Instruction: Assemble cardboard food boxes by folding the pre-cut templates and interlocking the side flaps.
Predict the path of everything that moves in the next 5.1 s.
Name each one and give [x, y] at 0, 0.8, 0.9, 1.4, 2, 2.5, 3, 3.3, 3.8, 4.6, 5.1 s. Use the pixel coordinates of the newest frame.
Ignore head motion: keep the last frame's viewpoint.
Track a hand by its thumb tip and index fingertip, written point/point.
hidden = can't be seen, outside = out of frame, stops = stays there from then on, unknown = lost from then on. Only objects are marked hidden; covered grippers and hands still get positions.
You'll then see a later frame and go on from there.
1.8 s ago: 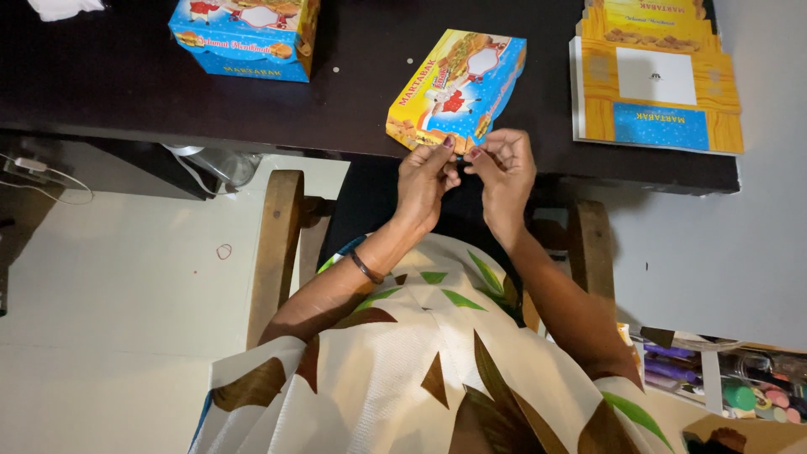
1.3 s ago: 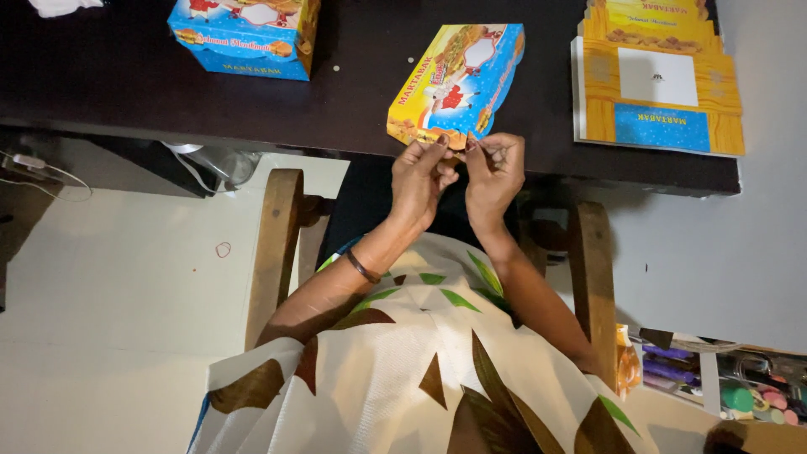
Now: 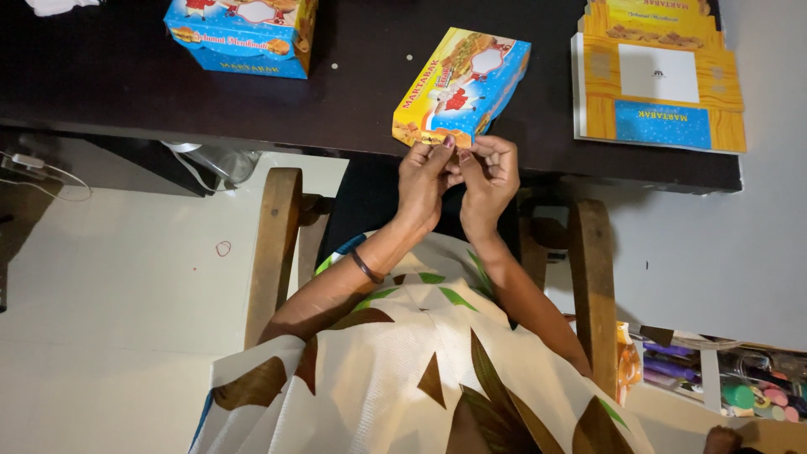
left hand: [454, 136]/[447, 151] [458, 130]/[451, 144] [461, 132]/[453, 147] [453, 147]/[452, 143] [452, 139]/[454, 138] [455, 139]/[457, 137] [455, 139]/[454, 137] [456, 144]/[455, 141] [452, 141]/[452, 136] [447, 141]/[447, 142] [451, 142]/[449, 142]
right hand: [466, 151]/[479, 142] [467, 142]/[467, 122] [471, 139]/[467, 120] [472, 135]/[459, 124] [463, 138]/[466, 134] [464, 130]/[466, 136] [459, 130]/[456, 129] [461, 131]/[459, 132] [461, 130]/[469, 136] [454, 144]/[458, 135] [461, 138]/[456, 140]

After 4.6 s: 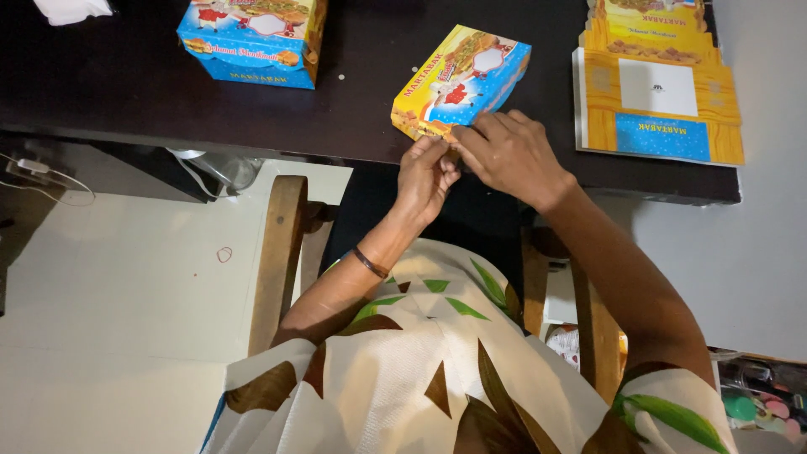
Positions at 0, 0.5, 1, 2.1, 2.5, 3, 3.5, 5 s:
blue and yellow martabak box: [462, 82] [460, 84] [458, 83] [459, 84] [457, 88] [465, 83] [450, 82] [442, 81]
left hand: [448, 142]/[449, 143] [452, 143]/[450, 143] [456, 142]/[445, 148] [449, 136]/[434, 149] [453, 143]/[440, 154] [465, 144]/[454, 150] [446, 137]/[439, 142] [400, 130]/[399, 120]
right hand: [456, 144]/[459, 135] [462, 137]/[458, 140] [468, 140]/[469, 149] [465, 146]/[450, 140] [468, 148]/[455, 142] [473, 151]/[482, 139] [484, 145]/[493, 133] [496, 84]/[505, 78]

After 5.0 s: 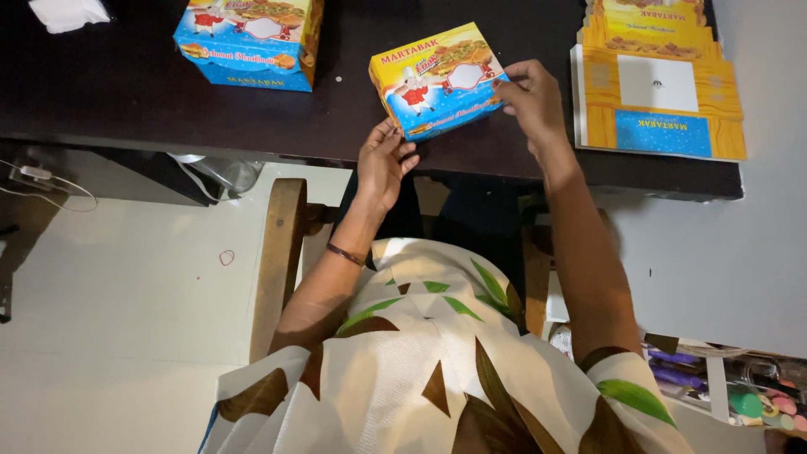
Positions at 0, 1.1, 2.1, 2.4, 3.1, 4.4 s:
left hand: [398, 131]/[397, 120] [375, 113]/[370, 88] [394, 122]/[420, 85] [438, 128]/[430, 86] [458, 117]/[478, 75] [458, 111]/[477, 83]
right hand: [494, 83]/[503, 76] [495, 111]/[489, 77] [493, 110]/[492, 77] [487, 106]/[506, 83] [487, 105]/[490, 107] [479, 108]/[485, 112]

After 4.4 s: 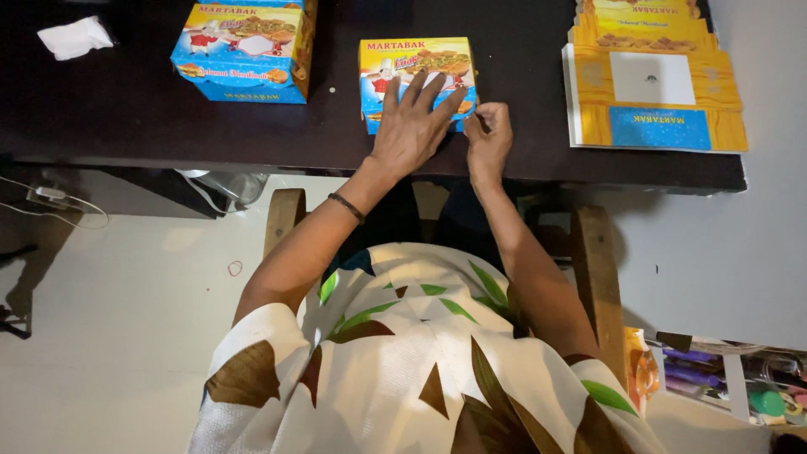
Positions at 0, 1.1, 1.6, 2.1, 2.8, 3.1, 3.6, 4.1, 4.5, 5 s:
blue and yellow martabak box: [417, 84] [411, 83] [410, 83] [414, 85] [414, 61] [439, 49] [484, 7] outside outside outside
left hand: [448, 116]/[465, 88] [445, 115]/[464, 93] [429, 113]/[444, 84] [383, 86]/[353, 55] [381, 81]/[353, 44] [401, 59]/[380, 29] outside outside outside [336, 14]/outside
right hand: [469, 112]/[475, 116] [475, 126]/[468, 116] [460, 95]/[458, 65] [462, 94]/[464, 70] [471, 73]/[474, 51] [483, 55]/[492, 37] [532, 10]/outside outside outside outside

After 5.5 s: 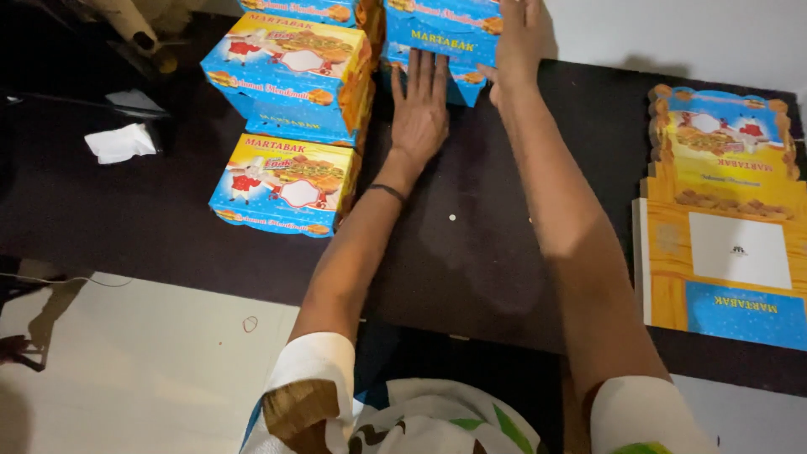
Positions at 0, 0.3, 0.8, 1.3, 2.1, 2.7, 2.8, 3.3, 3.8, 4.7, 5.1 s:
blue and yellow martabak box: [444, 15] [439, 20] [435, 24] [429, 22] [437, 22] [435, 19] [439, 19] [447, 22] [459, 59] [430, 95] [419, 95]
left hand: [439, 96]/[442, 54] [444, 122]/[440, 69] [435, 88]/[399, 59] [420, 74]/[377, 47] [415, 72]/[379, 46] [420, 68]/[403, 36] [415, 36]/outside [423, 3]/outside [434, 92]/[407, 38] [410, 116]/[389, 74] [404, 142]/[390, 97]
right hand: outside outside outside [494, 14]/[493, 28] [500, 15]/[491, 20] [494, 26]/outside [490, 27]/outside [498, 31]/outside [497, 121]/[509, 70] [461, 148]/[470, 99] [513, 137]/[524, 80]

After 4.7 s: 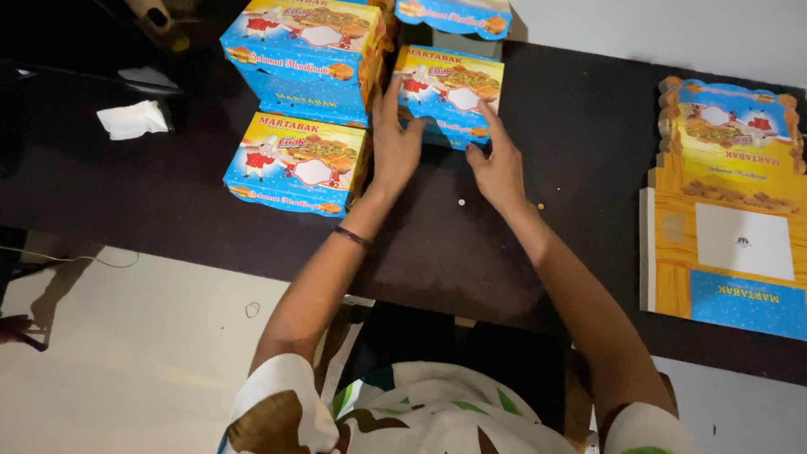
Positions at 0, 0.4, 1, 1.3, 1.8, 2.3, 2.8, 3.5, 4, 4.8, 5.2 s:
blue and yellow martabak box: [446, 96] [437, 96] [437, 96] [437, 96] [437, 96] [437, 96] [437, 96] [437, 96] [437, 96] [464, 104] [473, 108]
blue and yellow martabak box: [454, 16] [454, 16] [440, 27] [440, 30] [438, 29] [435, 20] [457, 16] stops
left hand: [421, 117]/[401, 75] [415, 143]/[402, 98] [378, 207]/[389, 186] [388, 227]/[401, 212] [385, 233]/[401, 224] [381, 231]/[396, 223] [394, 235]/[411, 225] [449, 248]/[466, 236] [421, 119]/[420, 85] [384, 104]/[406, 66] [385, 106]/[405, 70]
right hand: [471, 150]/[482, 101] [524, 139]/[536, 82] [467, 46]/[456, 21] [475, 57]/[455, 34] [474, 60]/[453, 39] [474, 49]/[470, 14] [509, 62]/[514, 18] [550, 152]/[546, 122] [528, 168]/[531, 132] [488, 151]/[495, 127] [467, 142]/[504, 93]

